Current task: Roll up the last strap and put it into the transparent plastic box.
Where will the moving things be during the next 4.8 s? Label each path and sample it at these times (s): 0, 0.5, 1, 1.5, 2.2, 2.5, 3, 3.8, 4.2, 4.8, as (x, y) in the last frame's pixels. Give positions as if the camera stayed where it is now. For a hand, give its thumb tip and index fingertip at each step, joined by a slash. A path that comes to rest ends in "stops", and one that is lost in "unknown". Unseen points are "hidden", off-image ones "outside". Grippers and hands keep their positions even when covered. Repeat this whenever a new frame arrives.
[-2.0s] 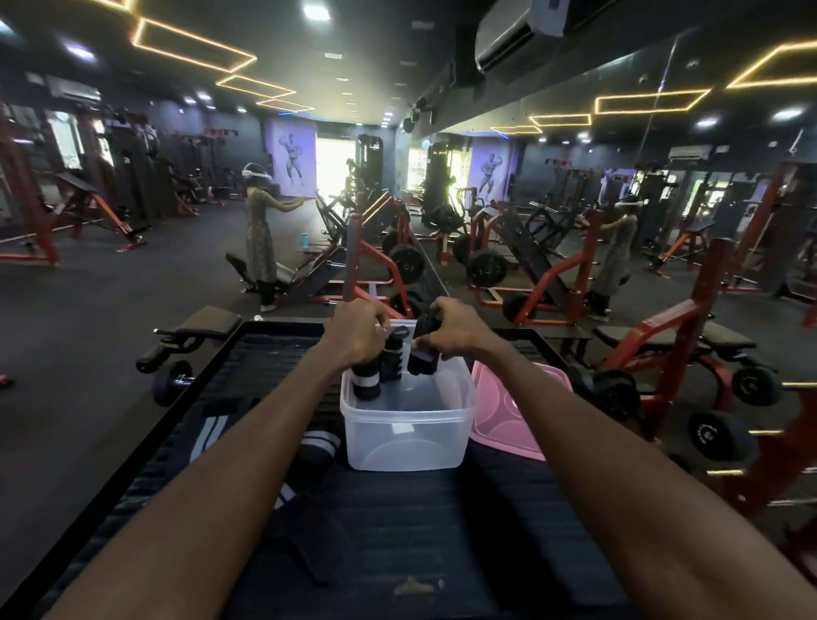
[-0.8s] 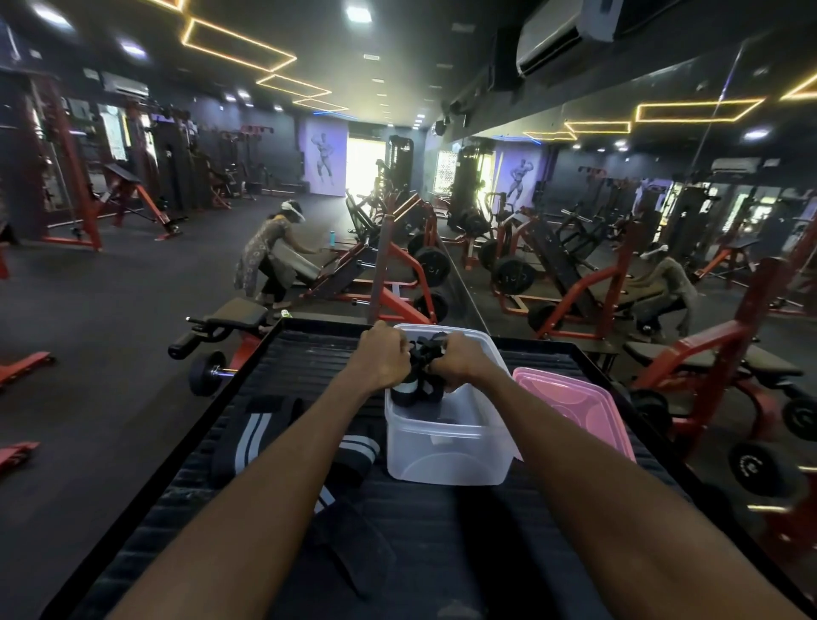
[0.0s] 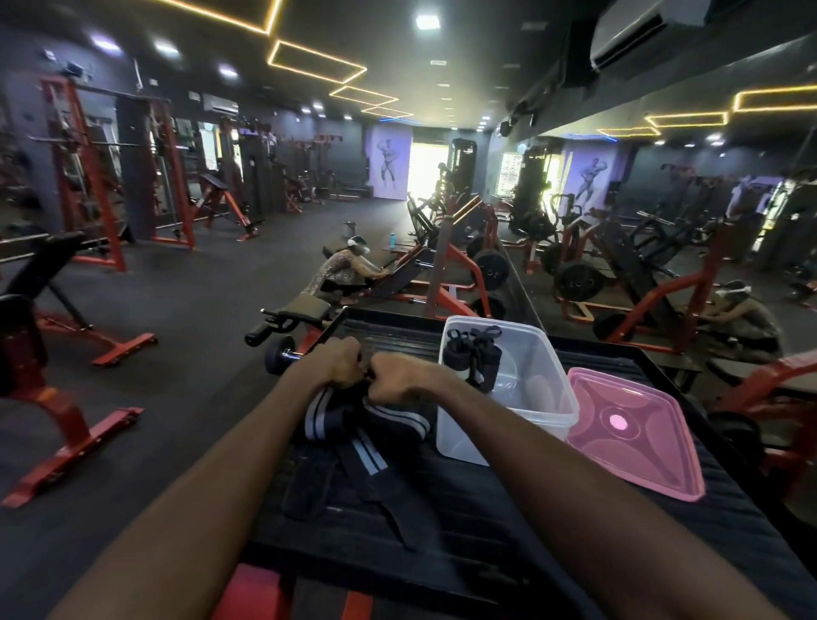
black strap with two grey stripes: (387, 432) (375, 440) (374, 364) (387, 366) (391, 374) (403, 407) (402, 405) (396, 449) (395, 452) (390, 454)
black strap with two grey stripes: (320, 418) (307, 422) (303, 410) (327, 438) stops
left hand: (366, 374)/(353, 371) (349, 378)/(335, 381) (310, 354)/(313, 366) (374, 339)/(375, 327) (382, 328)/(385, 333) (392, 320)/(399, 337) (390, 323)/(401, 331) (376, 326)/(377, 335) (375, 338)/(374, 343) (372, 357)/(371, 355)
right hand: (367, 403)/(374, 400) (363, 413)/(374, 406) (378, 301)/(404, 302) (374, 311)/(393, 316) (401, 308)/(401, 292) (399, 298)/(397, 283) (398, 296)/(401, 293) (378, 336)/(377, 350) (377, 336)/(378, 348) (382, 350)/(377, 357)

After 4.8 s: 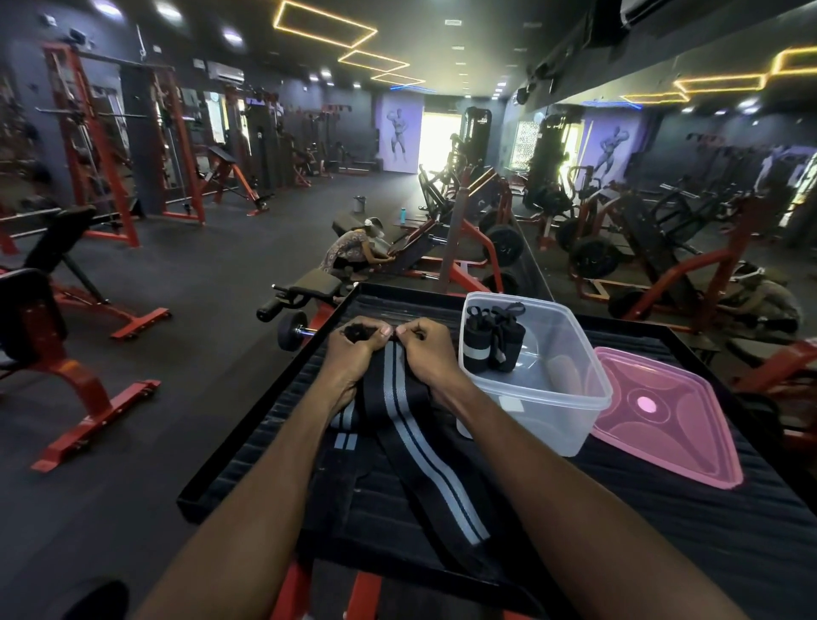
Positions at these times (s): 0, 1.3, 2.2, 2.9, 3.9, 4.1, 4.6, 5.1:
black strap with two grey stripes: (411, 435) (412, 437) (419, 435) (410, 431) (387, 453) (384, 447) (392, 441) (392, 436)
right hand: (401, 327)/(396, 335) (409, 337)/(404, 339) (414, 333)/(410, 340) (404, 338)/(406, 338) (409, 332)/(404, 337) (405, 338)/(402, 336) (401, 344)/(400, 339) (402, 337)/(402, 336)

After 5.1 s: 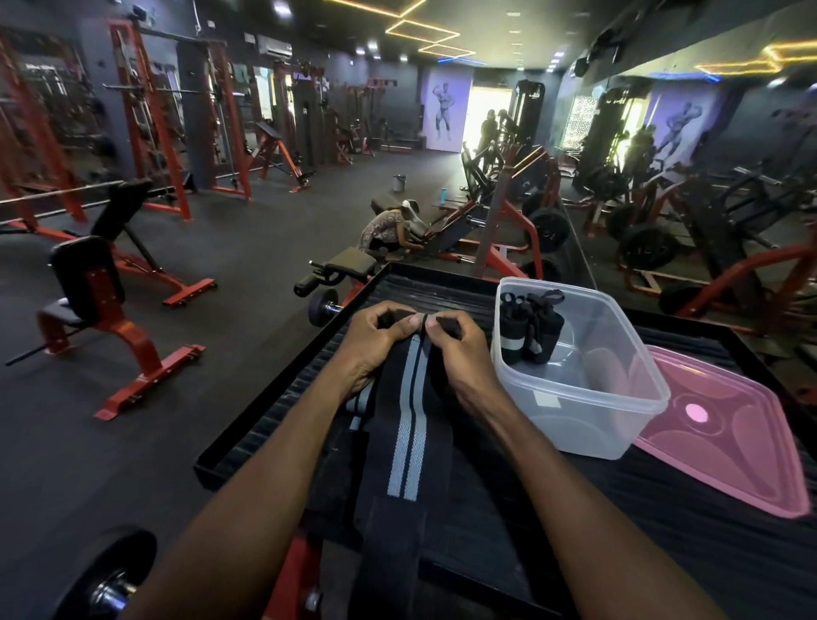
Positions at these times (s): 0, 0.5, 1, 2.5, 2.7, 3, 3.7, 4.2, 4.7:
black strap with two grey stripes: (410, 422) (404, 411) (401, 410) (412, 386) (414, 378) (414, 370) (417, 349) (422, 333) (424, 329)

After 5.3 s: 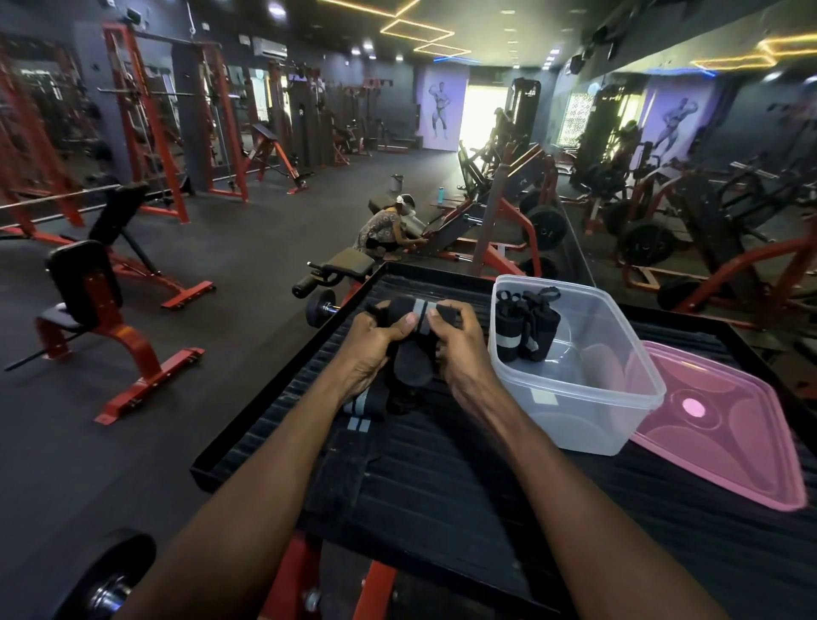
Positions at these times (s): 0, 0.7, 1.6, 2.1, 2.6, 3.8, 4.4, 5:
black strap with two grey stripes: (417, 325) (419, 324) (425, 319) (435, 352) (416, 355) hidden hidden hidden
black strap with two grey stripes: (361, 408) (361, 408) (361, 408) (361, 408) (364, 396) (385, 377) (385, 394) (387, 420)
left hand: (418, 321)/(424, 310) (426, 319)/(421, 304) (412, 320)/(408, 304) (396, 325)/(392, 317) (398, 340)/(384, 339) (395, 335)/(399, 335) (393, 313)/(402, 336) (403, 306)/(413, 327)
right hand: (423, 311)/(427, 310) (420, 314)/(424, 316) (414, 332)/(429, 315) (423, 357)/(450, 351) (402, 359)/(407, 351) (405, 341)/(414, 331) (401, 323)/(407, 308) (401, 320)/(405, 336)

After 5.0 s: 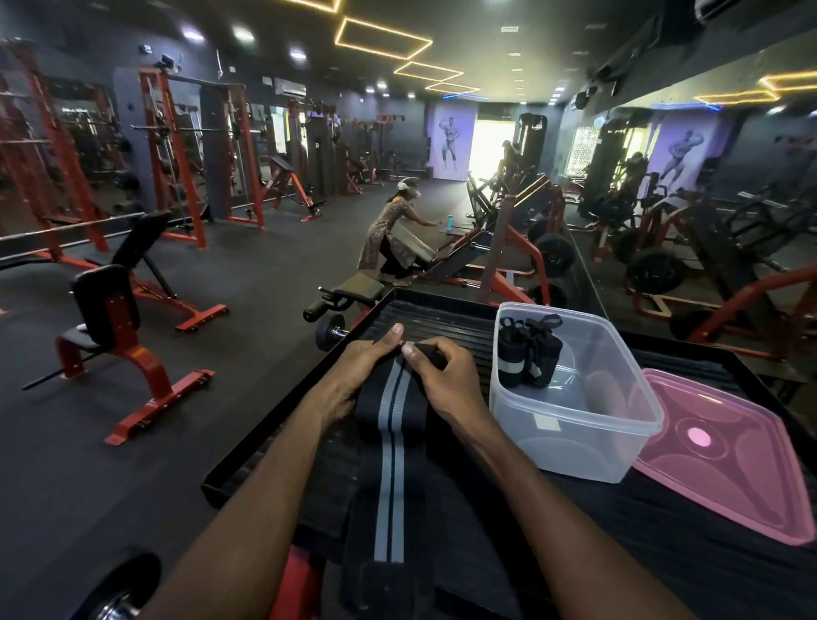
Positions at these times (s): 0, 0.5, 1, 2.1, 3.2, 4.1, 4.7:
black strap with two grey stripes: (391, 441) (393, 443) (393, 450) (392, 453) (404, 446) (404, 449) (391, 421)
left hand: (408, 332)/(418, 351) (413, 348)/(415, 359) (407, 353)/(407, 366) (400, 356)/(403, 355) (403, 351)/(410, 358) (407, 355)/(410, 362) (401, 362)/(402, 357)
right hand: (407, 344)/(410, 360) (420, 342)/(412, 363) (417, 354)/(411, 358) (407, 357)/(406, 357) (413, 360)/(413, 354) (413, 362)/(407, 353) (409, 367)/(407, 355)

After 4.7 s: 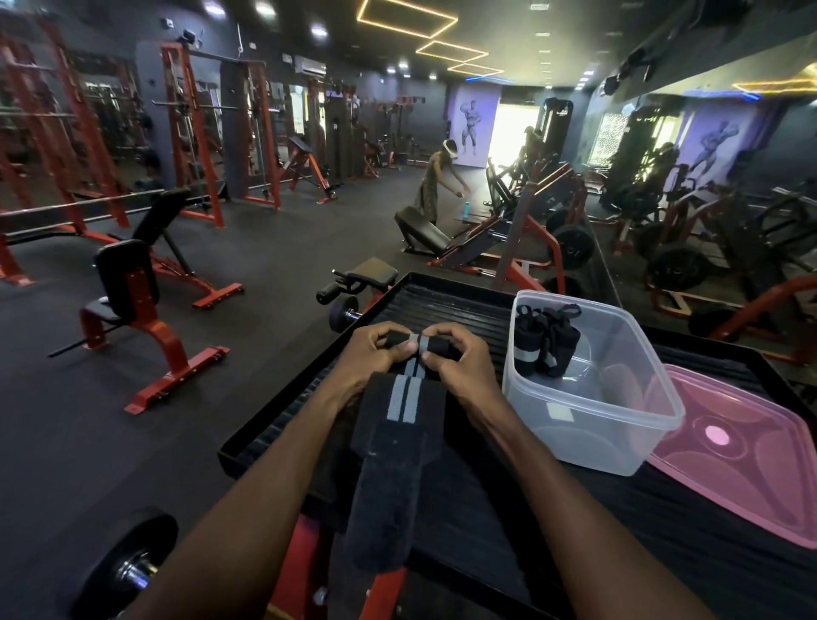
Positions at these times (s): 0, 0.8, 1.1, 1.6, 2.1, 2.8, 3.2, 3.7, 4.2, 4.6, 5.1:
black strap with two grey stripes: (403, 403) (410, 411) (414, 409) (407, 398) (415, 393) (423, 362) (415, 362) (414, 358) (421, 342) stops
left hand: (415, 345)/(416, 339) (417, 329)/(416, 341) (416, 341)/(419, 336) (417, 350)/(421, 336) (418, 349)/(423, 340) (419, 341)/(425, 331) (415, 340)/(422, 330) (415, 334)/(421, 331) (419, 334)/(421, 334) (421, 328)/(423, 345) (421, 349)/(424, 330)
right hand: (423, 350)/(422, 338) (424, 347)/(426, 331) (427, 339)/(427, 334) (422, 343)/(422, 337) (423, 337)/(424, 343) (427, 343)/(431, 335) (428, 332)/(423, 340) (422, 342)/(423, 336) (418, 350)/(422, 333) (415, 365)/(424, 336) (422, 341)/(434, 330)

